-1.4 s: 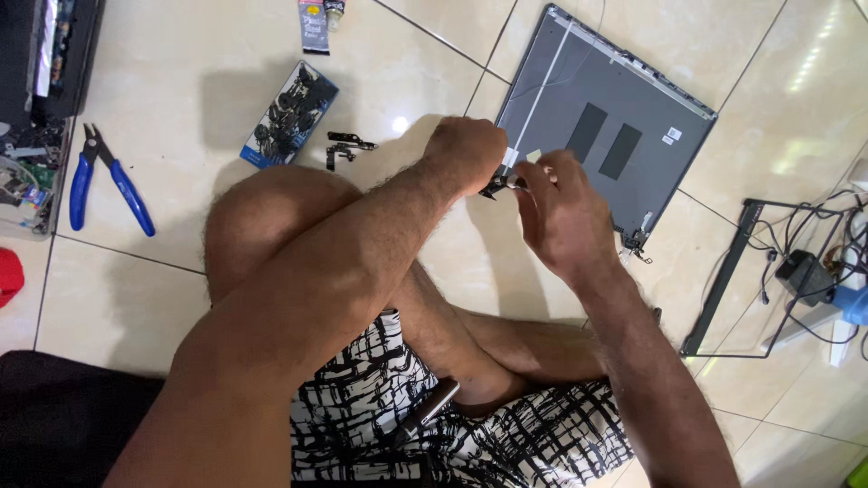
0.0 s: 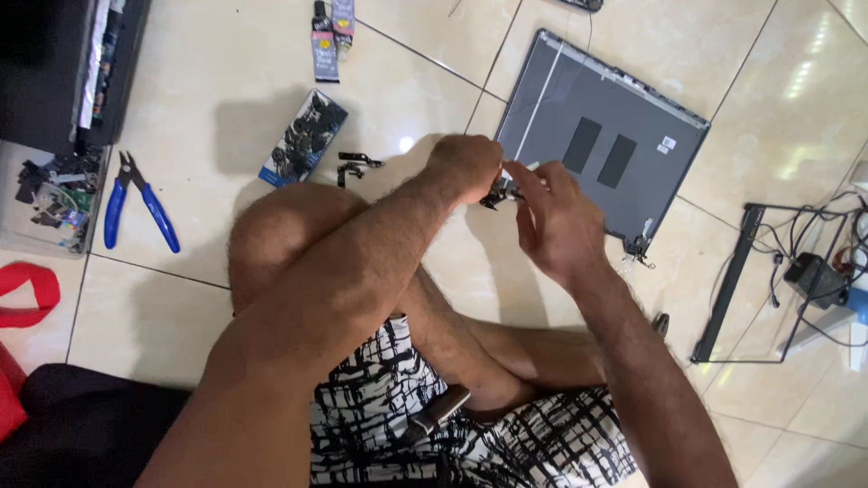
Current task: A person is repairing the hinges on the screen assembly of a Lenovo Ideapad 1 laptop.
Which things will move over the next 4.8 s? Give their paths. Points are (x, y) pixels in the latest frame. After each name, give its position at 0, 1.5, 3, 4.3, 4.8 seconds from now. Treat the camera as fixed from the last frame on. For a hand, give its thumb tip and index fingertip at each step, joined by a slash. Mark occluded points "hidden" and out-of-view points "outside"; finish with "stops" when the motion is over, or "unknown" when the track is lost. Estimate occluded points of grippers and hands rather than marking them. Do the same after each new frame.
gray laptop lid with hinges: (602, 145) (602, 145) (602, 167) stops
left hand: (483, 177)/(486, 183) (497, 188)/(509, 178) (519, 193)/(543, 159) (524, 214)/(551, 190) (530, 253)/(558, 215)
right hand: (525, 202)/(510, 175) (675, 251)/(691, 244) (618, 294)/(630, 264) (622, 264)/(630, 248) (625, 254)/(634, 245)

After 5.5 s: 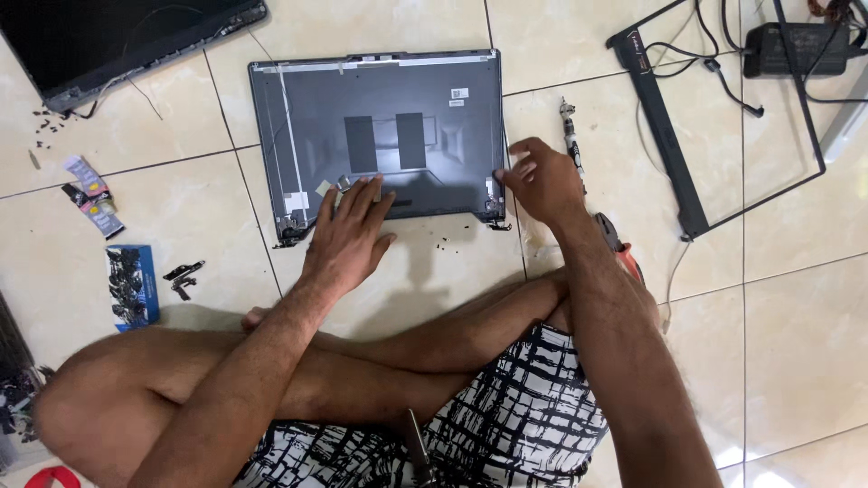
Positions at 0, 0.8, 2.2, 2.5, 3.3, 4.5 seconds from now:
black and white screwdriver: (571, 140) (562, 139) (525, 153) (528, 157) (486, 161) (543, 36)
left hand: (394, 236)/(391, 197) (428, 247)/(449, 242) (444, 138)/(453, 137) (431, 139)/(444, 142) (433, 155)/(438, 149) (449, 165)/(454, 132)
right hand: (500, 177)/(509, 156) (561, 177)/(573, 154) (526, 155)/(530, 147) (527, 165)/(546, 151) (496, 169)/(506, 159) (531, 25)/(542, 28)

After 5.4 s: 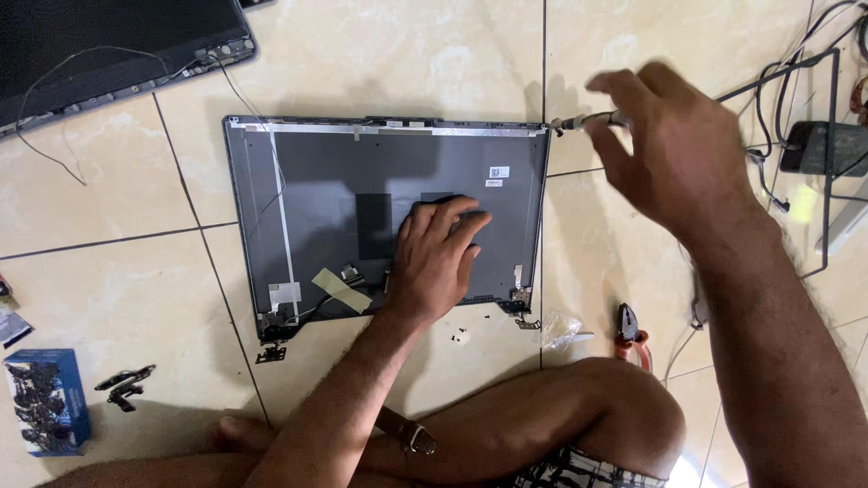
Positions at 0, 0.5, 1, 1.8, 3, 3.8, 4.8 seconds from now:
black and white screwdriver: (605, 121) (596, 118) (597, 117) (613, 109) (608, 100) (632, 145) hidden
left hand: (473, 250)/(486, 220) (519, 153)/(546, 135) (517, 161)/(544, 132) (520, 166)/(529, 133) (526, 162)/(552, 130) (522, 161)/(534, 132) (534, 171)/(537, 142)
right hand: (592, 122)/(596, 86) (593, 121)/(601, 111) (595, 112)/(605, 111) (606, 122)/(612, 109) (610, 125)/(611, 120) (627, 160)/(642, 154) unknown

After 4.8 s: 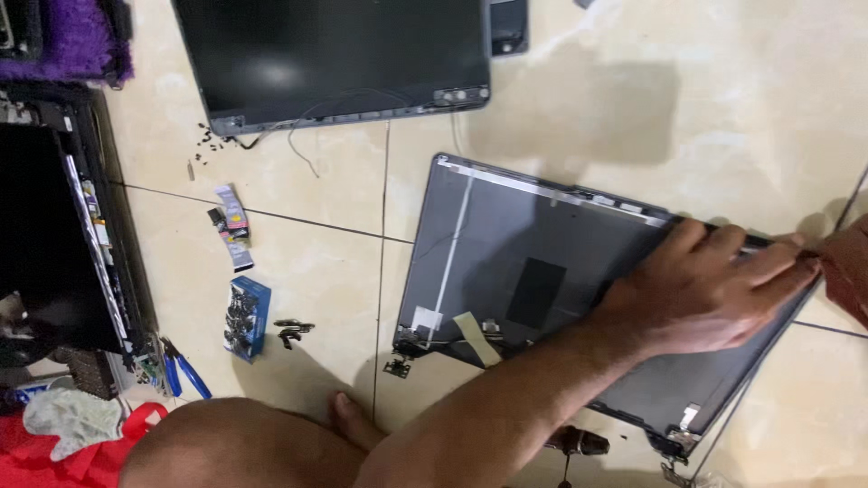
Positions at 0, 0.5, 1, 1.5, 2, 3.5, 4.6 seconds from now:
left hand: (784, 287)/(811, 258) (788, 268)/(791, 266) (771, 274)/(777, 277) (779, 273)/(805, 248) (779, 283)/(808, 254) (801, 272)/(820, 255) (848, 301)/(865, 274)

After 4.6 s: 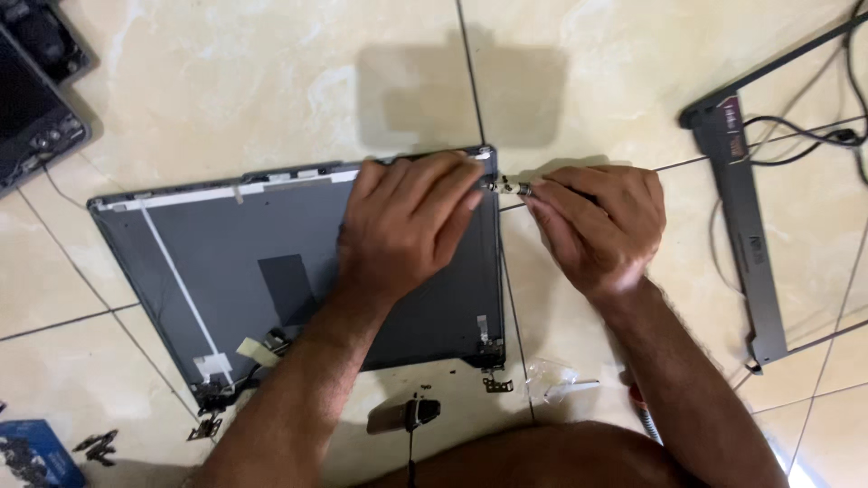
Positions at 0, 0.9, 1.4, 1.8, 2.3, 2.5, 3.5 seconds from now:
black and white screwdriver: (532, 190) (524, 199) (529, 205) (529, 209) (526, 205) (526, 204) (534, 221)
left hand: (481, 193)/(484, 163) (481, 203)/(482, 194) (484, 207)/(485, 200) (482, 207)/(486, 200) (481, 207)/(483, 195) (481, 208)/(482, 194) (495, 226)/(485, 222)
right hand: (527, 191)/(533, 186) (520, 201)/(533, 201) (532, 191)/(537, 208) (539, 185)/(539, 215) (525, 201)/(529, 210) (529, 193)/(532, 205) (529, 205)/(529, 226)

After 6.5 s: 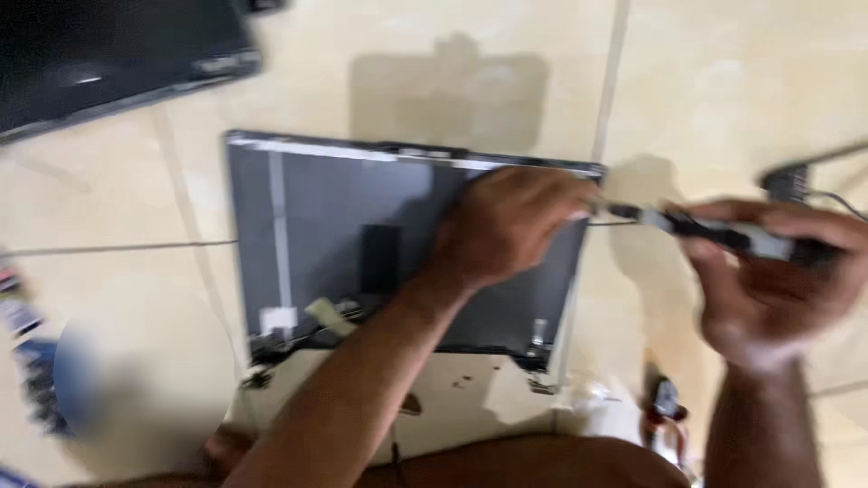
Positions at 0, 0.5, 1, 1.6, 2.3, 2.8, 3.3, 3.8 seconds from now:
black and white screwdriver: (719, 233) (736, 174) (714, 165) (679, 160) (668, 161) (648, 159) (636, 158) (647, 162)
left hand: (575, 205)/(589, 197) (568, 175)/(582, 166) (565, 175)/(584, 160) (566, 181)/(583, 160) (559, 181)/(583, 153) (551, 177)/(578, 152) (570, 196)/(592, 165) (570, 194)/(600, 163)
right hand: (691, 241)/(774, 225) (711, 174)/(750, 147) (695, 169)/(762, 141) (676, 150)/(690, 126) (657, 149)/(673, 115) (643, 152)/(647, 114) (634, 149)/(659, 152) (639, 161)/(647, 141)

